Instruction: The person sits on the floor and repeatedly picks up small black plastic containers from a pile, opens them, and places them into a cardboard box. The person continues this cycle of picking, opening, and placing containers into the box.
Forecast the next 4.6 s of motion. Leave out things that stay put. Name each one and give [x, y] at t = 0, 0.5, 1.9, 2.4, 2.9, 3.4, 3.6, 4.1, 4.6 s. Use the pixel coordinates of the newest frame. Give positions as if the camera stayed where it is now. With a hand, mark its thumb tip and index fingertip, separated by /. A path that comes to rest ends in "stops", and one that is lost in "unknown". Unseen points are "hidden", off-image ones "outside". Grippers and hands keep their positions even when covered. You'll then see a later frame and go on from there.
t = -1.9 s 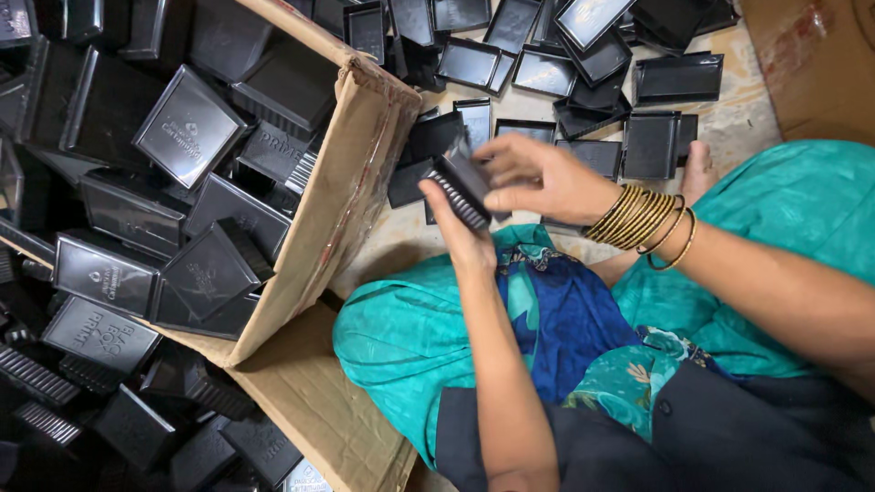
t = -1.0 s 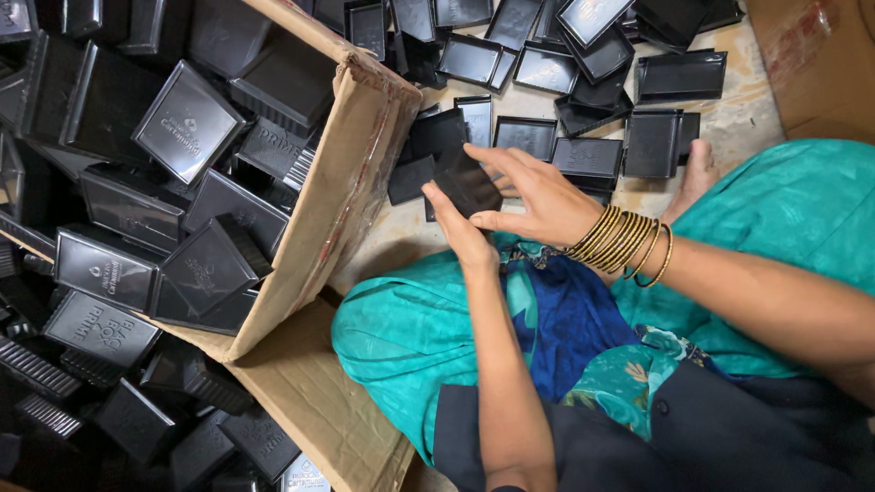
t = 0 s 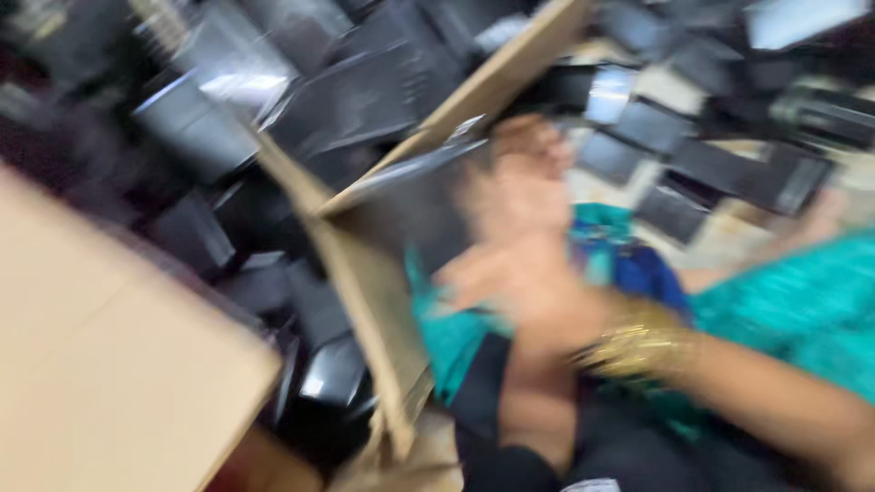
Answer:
black plastic case half: [611, 81] [611, 81] [548, 169] [560, 155] [571, 157] [576, 173] [570, 192] hidden hidden
black plastic case lid: [665, 112] [665, 112] [606, 115] [606, 137] [582, 152] [582, 170] [575, 189] hidden hidden
left hand: [452, 163]/[511, 145] [476, 150]/[499, 156] [534, 133]/[526, 124] [569, 130]/[553, 107] [521, 134]/[540, 101] [493, 139]/[538, 152] [499, 151]/[542, 177] [482, 146]/[511, 146] [483, 153]/[509, 158]
right hand: [457, 292]/[432, 258] [615, 163]/[607, 145] [620, 146]/[618, 139] [589, 191]/[615, 115] [586, 200]/[593, 127] [599, 199]/[596, 161] [591, 225]/[589, 184] [366, 345]/[346, 240] [618, 155]/[625, 144]

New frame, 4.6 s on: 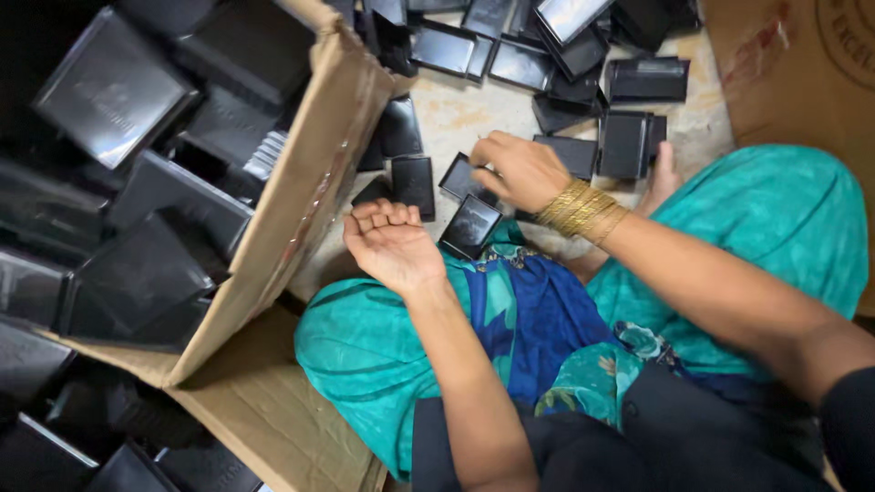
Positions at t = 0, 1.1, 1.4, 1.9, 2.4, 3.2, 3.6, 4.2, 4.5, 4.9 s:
black plastic case half: [470, 227] [418, 199] [446, 190] [431, 194] [431, 191] [391, 277] hidden hidden hidden hidden
black plastic case lid: hidden [549, 66] [471, 168] [448, 173] [438, 184] [387, 276] hidden hidden hidden hidden
black plastic case half: hidden hidden [568, 106] [568, 106] [568, 106] [568, 106] [568, 106] [528, 117] [456, 190] [441, 193]
left hand: [347, 220]/[373, 217] [391, 179]/[389, 167] [443, 164]/[431, 141] [394, 184]/[410, 141] [385, 196]/[401, 149] [329, 213]/[372, 178] [351, 213]/[376, 197] [389, 182]/[405, 169] [445, 172]/[433, 152] [396, 177]/[410, 150]
right hand: [474, 175]/[476, 162] [551, 47]/[560, 33] [470, 154]/[468, 120] [463, 198]/[451, 140] [451, 215]/[439, 153] [415, 285]/[389, 240] [336, 418]/[294, 402] [526, 132]/[531, 94] [480, 180]/[467, 146] [567, 39]/[578, 9]

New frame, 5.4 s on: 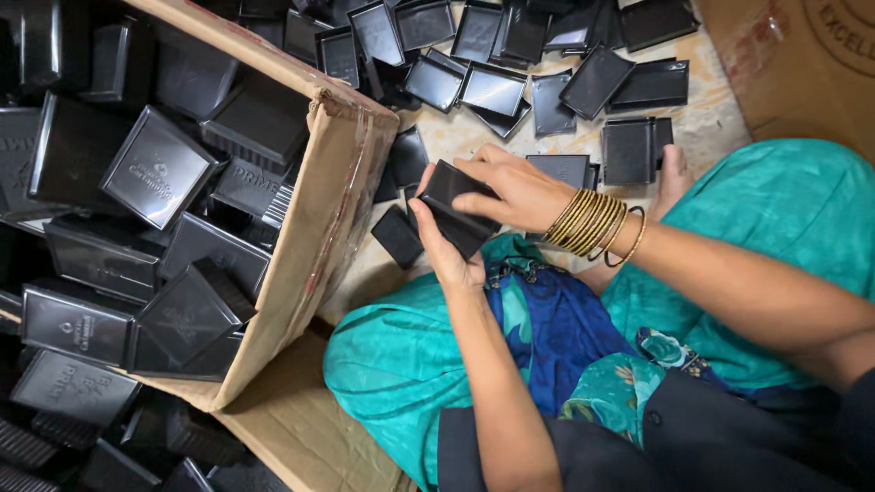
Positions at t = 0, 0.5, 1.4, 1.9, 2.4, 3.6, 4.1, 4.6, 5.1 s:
black plastic case half: [453, 221] [444, 220] [445, 251] hidden hidden hidden hidden hidden hidden
black plastic case lid: [461, 195] [448, 208] [450, 243] hidden hidden hidden hidden hidden hidden
black plastic case lid: hidden hidden hidden hidden hidden [523, 97] [498, 88] [457, 162] [454, 178]
left hand: [409, 204]/[431, 167] [398, 213]/[414, 170] [344, 264]/[396, 224] [343, 260]/[360, 256] [463, 200]/[453, 183] [422, 184]/[424, 149] [413, 183]/[410, 153] [418, 184]/[419, 151] [416, 188]/[420, 153]
right hand: [462, 213]/[451, 166] [460, 240]/[442, 170] [462, 247]/[443, 213] [408, 200]/[402, 194] [539, 134]/[536, 96] [519, 100]/[536, 52] [489, 120]/[502, 71] [471, 198]/[460, 135] [468, 213]/[451, 140]

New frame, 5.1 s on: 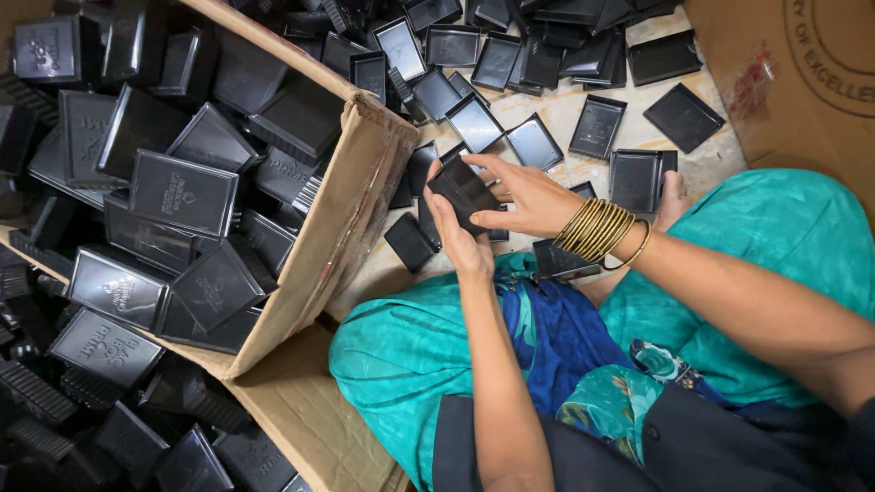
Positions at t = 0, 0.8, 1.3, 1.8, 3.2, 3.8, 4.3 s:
black plastic case half: [461, 197] [450, 234] [305, 161] hidden hidden hidden hidden
black plastic case lid: [466, 189] [453, 230] [307, 158] hidden hidden hidden hidden
black case half with yellow mark: [490, 222] [490, 222] [490, 222] [490, 222] [439, 226] [447, 221] [463, 229]
black plastic case lid: hidden hidden hidden hidden [530, 164] [478, 167] [481, 140]
left hand: [430, 196]/[435, 165] [400, 224]/[440, 229] [355, 259]/[384, 231] [380, 231]/[398, 224] [393, 225]/[416, 199] [406, 211]/[416, 181] [485, 229]/[465, 206]
right hand: [478, 222]/[465, 154] [486, 252]/[469, 218] [346, 178]/[340, 113] [470, 156]/[468, 157] [530, 151]/[550, 125] [484, 191]/[481, 141] [492, 166]/[499, 104]

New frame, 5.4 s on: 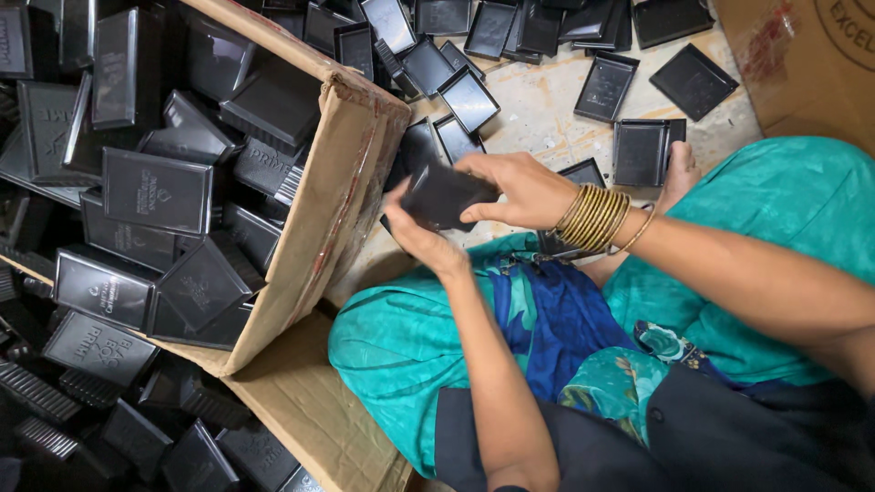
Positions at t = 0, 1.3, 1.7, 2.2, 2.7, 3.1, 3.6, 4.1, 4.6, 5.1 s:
black plastic case half: hidden hidden hidden [455, 201] [448, 193] [451, 188] [467, 214] [434, 230] hidden hidden
black plastic case lid: hidden [517, 170] [517, 170] [517, 170] [465, 134] [457, 179] [467, 210] [422, 237] hidden hidden
left hand: [389, 209]/[414, 181] [413, 191]/[414, 182] [459, 183]/[444, 173] [407, 190]/[434, 162] [410, 185]/[409, 154] [417, 184]/[412, 150] [406, 199]/[432, 207] [376, 218]/[405, 184] [381, 222]/[398, 217] [393, 208]/[406, 208]
right hand: [468, 224]/[460, 175] [516, 165]/[513, 162] [515, 169]/[494, 123] [510, 160]/[484, 137] [478, 175]/[472, 110] [471, 215]/[459, 152] [485, 230]/[479, 194] [453, 214]/[443, 183] [441, 302]/[437, 288] [576, 137]/[581, 133]

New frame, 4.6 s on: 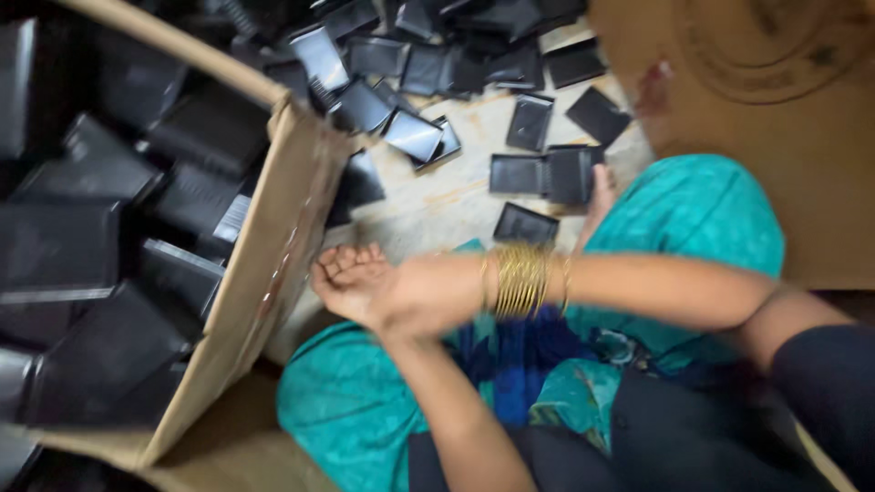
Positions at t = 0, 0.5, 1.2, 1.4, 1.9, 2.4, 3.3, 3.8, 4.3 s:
black plastic case half: [525, 225] [525, 225] [525, 225] [509, 218] [473, 165] [454, 230] [411, 212] [417, 211] [416, 267]
black plastic case lid: [599, 116] [599, 116] [561, 115] [549, 115] [521, 114] [495, 126] [417, 177] [410, 203] [417, 249]
left hand: [322, 261]/[340, 255] [335, 246]/[350, 244] [414, 209]/[409, 206] [500, 230]/[465, 205] [449, 203]/[446, 190] [470, 225]/[464, 189] [367, 210]/[368, 177] [364, 214]/[366, 176] [340, 239]/[383, 243]
right hand: [400, 337]/[394, 324] [508, 168]/[511, 163] [488, 150]/[496, 136] [490, 134]/[499, 117] [495, 115]/[501, 108] [475, 137]/[497, 104] [442, 212]/[415, 153] [430, 236]/[409, 176] [442, 265]/[429, 234]

